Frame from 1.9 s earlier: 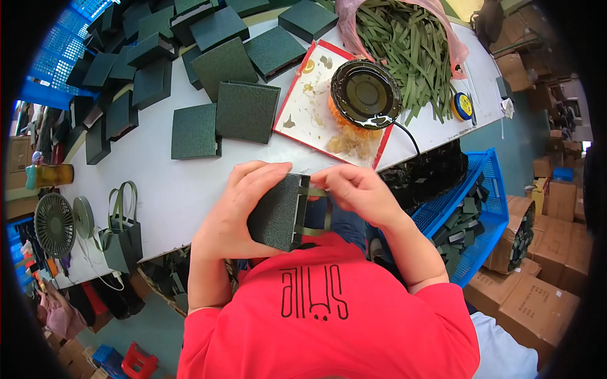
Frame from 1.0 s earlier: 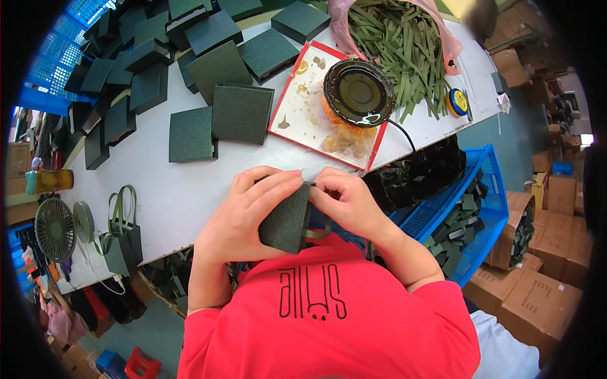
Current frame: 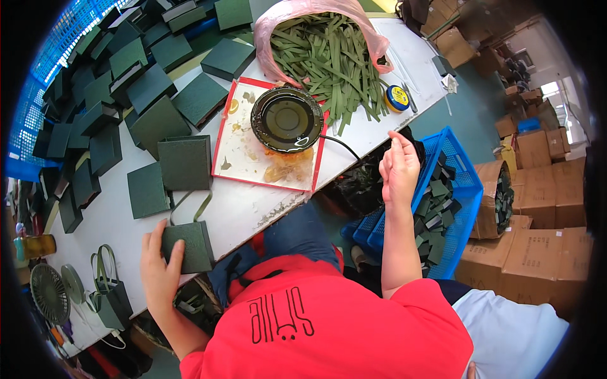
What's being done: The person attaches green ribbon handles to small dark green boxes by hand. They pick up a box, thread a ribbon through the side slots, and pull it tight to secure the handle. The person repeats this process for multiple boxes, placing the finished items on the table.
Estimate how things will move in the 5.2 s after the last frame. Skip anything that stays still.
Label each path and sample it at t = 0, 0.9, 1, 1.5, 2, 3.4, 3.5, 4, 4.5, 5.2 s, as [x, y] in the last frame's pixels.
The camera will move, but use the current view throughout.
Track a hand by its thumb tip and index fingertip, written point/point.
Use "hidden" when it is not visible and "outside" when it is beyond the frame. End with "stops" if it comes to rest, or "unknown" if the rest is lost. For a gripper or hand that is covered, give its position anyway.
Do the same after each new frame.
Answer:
dark green box: [188, 247] [184, 234] stops
green ribbon: [197, 192] [184, 195] stops
left hand: [182, 248]/[165, 225] [336, 244]/[340, 230] [332, 239]/[336, 228] [316, 232]/[310, 230] [316, 232]/[314, 227] [316, 237]/[317, 232] [317, 233]/[316, 228] [320, 230]/[318, 224] [324, 246]/[322, 245] [320, 248]/[326, 236]
right hand: [397, 137]/[389, 133] [348, 224]/[317, 221] [340, 228]/[314, 221] [322, 225]/[309, 225] [319, 219]/[304, 224] [342, 215]/[306, 233] [341, 220]/[303, 235] [321, 218]/[301, 226] [356, 218]/[346, 215] [400, 148]/[400, 144]

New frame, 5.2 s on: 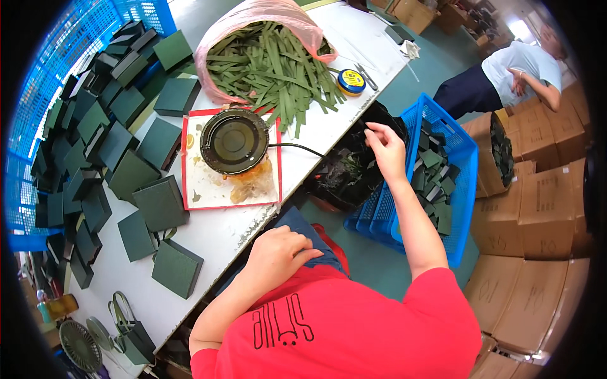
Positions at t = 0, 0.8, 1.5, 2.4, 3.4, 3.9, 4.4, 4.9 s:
dark green box: [176, 268] [176, 268] [160, 271] [187, 242] [209, 248] [194, 246] [194, 246] [208, 258]
green ribbon: [167, 233] [167, 233] [125, 256] hidden [206, 243] [189, 241] [189, 242] [199, 250]
green ribbon: hidden [322, 96] [346, 171] hidden [278, 177] [276, 179] [279, 180] [242, 259]
left hand: [305, 254]/[306, 241] [150, 275]/[155, 282] [166, 276]/[162, 288] [225, 267]/[199, 237] [226, 265]/[194, 236] [213, 262]/[179, 235] [213, 261]/[179, 235] [227, 282]/[191, 240]
right hand: [368, 132]/[368, 128] [314, 83]/[320, 91] [349, 152]/[351, 165] [282, 229]/[284, 228] [276, 162]/[277, 168] [271, 158]/[275, 167] [275, 160]/[279, 167] [241, 260]/[250, 260]

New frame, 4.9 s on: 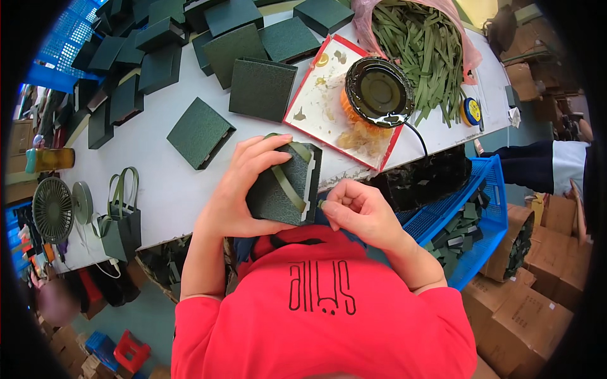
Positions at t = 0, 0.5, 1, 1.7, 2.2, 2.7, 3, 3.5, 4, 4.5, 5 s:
dark green box: [284, 185] [289, 187] [293, 192] [286, 187] [293, 184] [318, 191] [312, 190] [290, 186] stops
green ribbon: [277, 171] [285, 171] [291, 180] [278, 179] [280, 172] [306, 179] [300, 178] [277, 176] [279, 175] [284, 178] [282, 179]
green ribbon: [324, 206] [319, 213] [321, 216] hidden hidden [341, 203] [352, 193] [360, 183] [371, 182] stops
left hand: [288, 220]/[289, 158] [288, 219]/[298, 160] [292, 220]/[305, 168] [287, 215]/[290, 168] [289, 212]/[292, 161] [313, 215]/[321, 173] [306, 215]/[314, 169] [291, 210]/[290, 164] [292, 211]/[292, 164] stops
right hand: [326, 207]/[330, 211] [316, 210]/[327, 217] [313, 212]/[321, 222] [307, 203]/[315, 204] [377, 179]/[368, 191] [334, 211]/[319, 220] [369, 186]/[350, 178] [409, 172]/[403, 165] [414, 146]/[406, 149] [403, 133]/[396, 137] [401, 131]/[395, 138]

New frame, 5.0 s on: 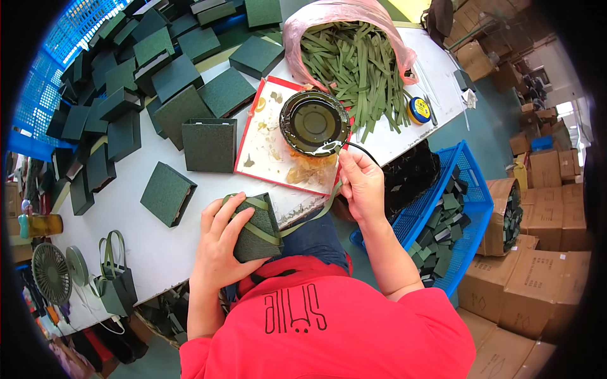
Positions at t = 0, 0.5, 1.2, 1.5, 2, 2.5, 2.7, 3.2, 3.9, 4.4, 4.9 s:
dark green box: [253, 228] [253, 228] [261, 241] [260, 242] [263, 249] [259, 244] [275, 244] [233, 244] [97, 296] [100, 304] hidden
bunch of green boxes with ribbon handles: [118, 291] [118, 291] [118, 291] [118, 291] [118, 291] [118, 291] [118, 291] [118, 291] [118, 291] [118, 291] [132, 348]
green ribbon: [244, 223] [244, 223] [250, 229] [249, 228] [258, 238] [250, 230] [274, 239] [225, 231] [84, 299] hidden hidden
green ribbon: [325, 209] [323, 207] [308, 251] [311, 257] [303, 254] [301, 248] [296, 246] [282, 238] [85, 249] hidden hidden
left hand: [263, 253]/[250, 211] [263, 253]/[249, 213] [268, 268]/[257, 212] [267, 271]/[257, 213] [265, 271]/[267, 225] [262, 270]/[257, 218] [271, 270]/[274, 220] [252, 266]/[220, 216] [112, 289]/[76, 295] [117, 266]/[93, 256] [135, 308]/[134, 311]
right hand: [345, 153]/[341, 160] [339, 151]/[342, 162] [292, 222]/[297, 227] [288, 219]/[295, 223] [287, 228]/[298, 236] [286, 221]/[288, 229] [298, 219]/[304, 228] [368, 169]/[357, 168] [333, 187]/[328, 181] [321, 195]/[318, 188] [315, 189]/[311, 184]

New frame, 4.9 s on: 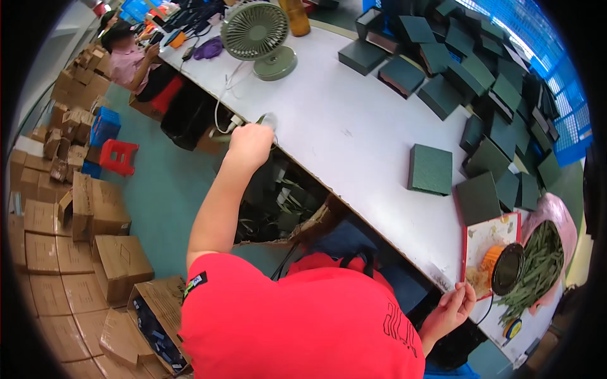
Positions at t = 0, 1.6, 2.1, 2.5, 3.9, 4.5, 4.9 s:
dark green box: [431, 170] [417, 195] [424, 200] [426, 203] [425, 211] [438, 252] [439, 262]
green ribbon: hidden hidden hidden hidden [476, 300] [433, 285] [424, 282]
left hand: [265, 145]/[261, 144] [392, 220]/[426, 175] [414, 233]/[445, 187] [415, 236]/[446, 191] [407, 233]/[449, 196] [415, 274]/[471, 240] [416, 283]/[471, 251]
right hand: [463, 290]/[466, 285] [500, 302]/[505, 293] [518, 308]/[523, 301] [512, 368]/[515, 363] [489, 291]/[481, 295] [434, 290]/[430, 290] [426, 280]/[421, 286]

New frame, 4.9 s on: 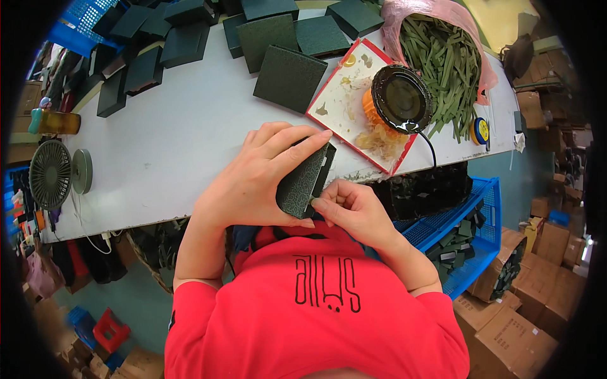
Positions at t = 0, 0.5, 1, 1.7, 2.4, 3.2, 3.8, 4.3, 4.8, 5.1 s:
dark green box: [303, 180] [308, 186] [294, 167] [274, 177] [289, 178] [313, 183] [316, 189] [318, 198] [318, 201] [311, 194]
green ribbon: [318, 205] [318, 212] [326, 189] [353, 182] [364, 182] [375, 179] [364, 210] [349, 228] [341, 221] [341, 203]
left hand: [306, 218]/[323, 137] [305, 219]/[333, 153] [301, 201]/[311, 124] [281, 213]/[282, 139] [291, 214]/[300, 141] [312, 218]/[328, 148] [317, 224]/[334, 149] [316, 231]/[338, 156] [315, 230]/[342, 164] [312, 226]/[331, 154]
right hand: [315, 204]/[321, 209] [310, 206]/[315, 215] [339, 217]/[333, 222] [411, 170]/[401, 159] [419, 156]/[410, 150] [413, 135]/[411, 146] [382, 175]/[381, 177] [342, 181]/[346, 189] [339, 184]/[340, 192] [370, 167]/[361, 166]

